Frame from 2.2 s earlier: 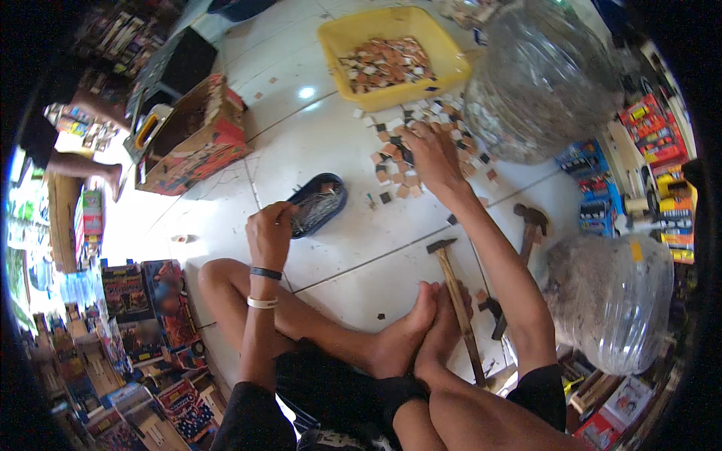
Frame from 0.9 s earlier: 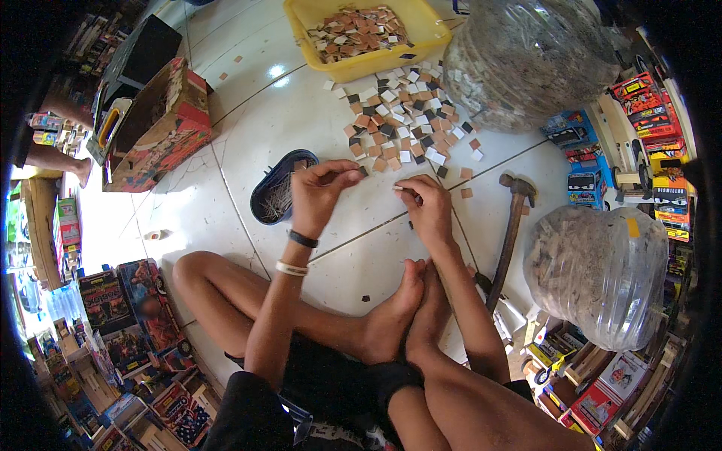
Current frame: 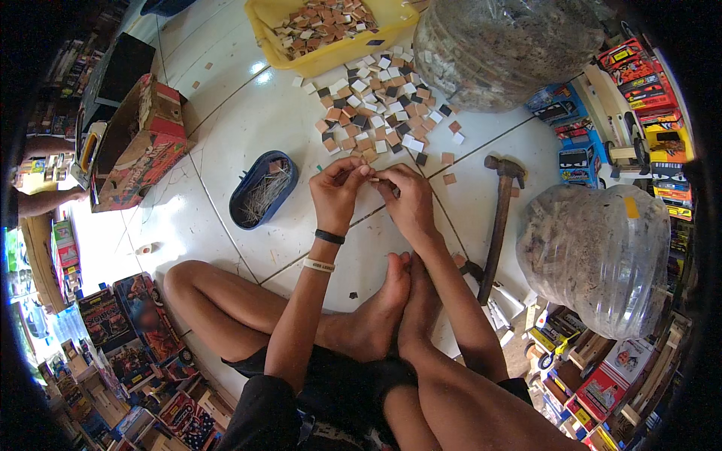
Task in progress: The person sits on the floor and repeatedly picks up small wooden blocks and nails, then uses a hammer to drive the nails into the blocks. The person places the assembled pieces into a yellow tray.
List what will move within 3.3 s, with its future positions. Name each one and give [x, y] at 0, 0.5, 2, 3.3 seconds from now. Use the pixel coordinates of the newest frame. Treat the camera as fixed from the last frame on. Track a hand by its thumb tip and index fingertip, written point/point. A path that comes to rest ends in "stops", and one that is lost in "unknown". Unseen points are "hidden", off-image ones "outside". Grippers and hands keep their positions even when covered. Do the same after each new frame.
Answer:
small hammer with light wooden handle: hidden hidden [413, 227] [432, 239]
left hand: [365, 167]/[364, 163] [367, 177]/[367, 173] [368, 179]/[368, 175] [336, 112]/[337, 105]
right hand: [379, 183]/[377, 172] [380, 183]/[376, 172] [427, 265]/[424, 223] [434, 275]/[439, 237]

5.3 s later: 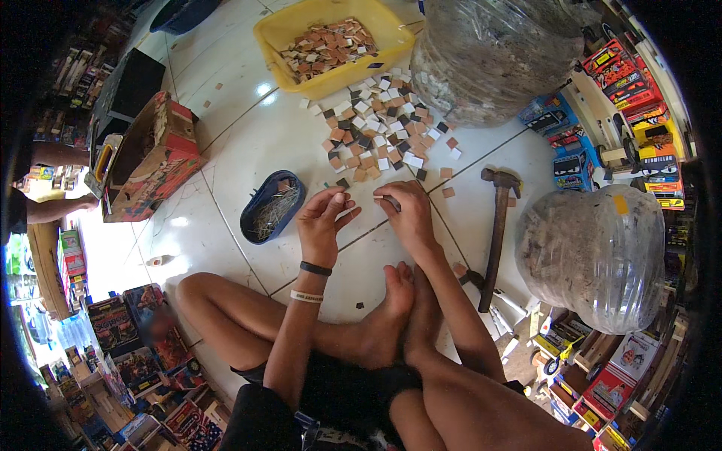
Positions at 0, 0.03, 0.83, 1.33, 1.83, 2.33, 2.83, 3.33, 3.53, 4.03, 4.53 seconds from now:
small hammer with light wooden handle: hidden hidden hidden hidden hidden hidden [422, 262] [433, 239] [410, 237] [411, 234] [416, 232]
thin metal nail: [344, 200] [346, 199] [365, 184] [371, 188] hidden hidden hidden hidden hidden hidden hidden
left hand: [337, 197]/[340, 188] [341, 195]/[341, 185] [361, 180]/[356, 171] [365, 182]/[359, 172] [374, 196]/[377, 189] stops
right hand: [380, 201]/[379, 191] [380, 201]/[379, 191] [379, 202]/[378, 192] [380, 202]/[378, 191] [382, 200]/[383, 193] [383, 202]/[384, 193] [415, 238]/[425, 222] [438, 277]/[443, 245] [425, 269]/[424, 230] stops

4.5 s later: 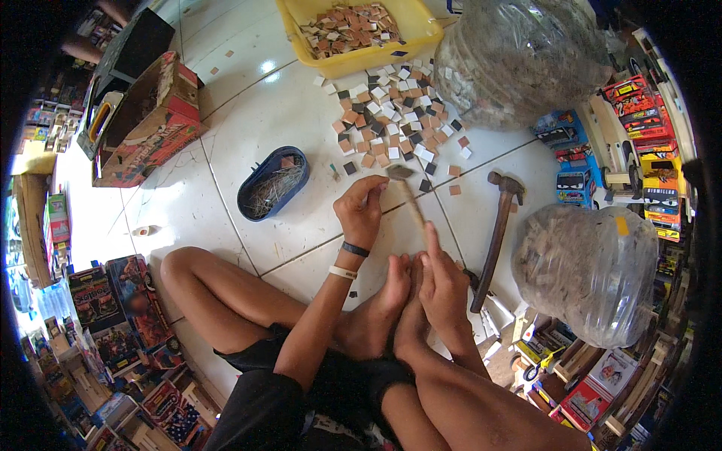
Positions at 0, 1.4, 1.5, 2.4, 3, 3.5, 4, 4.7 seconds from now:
small hammer with light wooden handle: [422, 225] [434, 269] stops
thin metal nail: hidden hidden hidden hidden [352, 172] [359, 197] stops
left hand: [376, 188]/[379, 181] [269, 186]/[272, 179] [270, 184]/[270, 180] [324, 191]/[321, 173] [346, 169]/[348, 165] [350, 194]/[352, 187] stops
right hand: [424, 260]/[431, 222] [384, 152]/[388, 136] [370, 129]/[372, 114] [377, 194]/[378, 183] [376, 192]/[375, 179] [364, 211]/[367, 208] [365, 210]/[371, 212] [358, 213]/[363, 206]

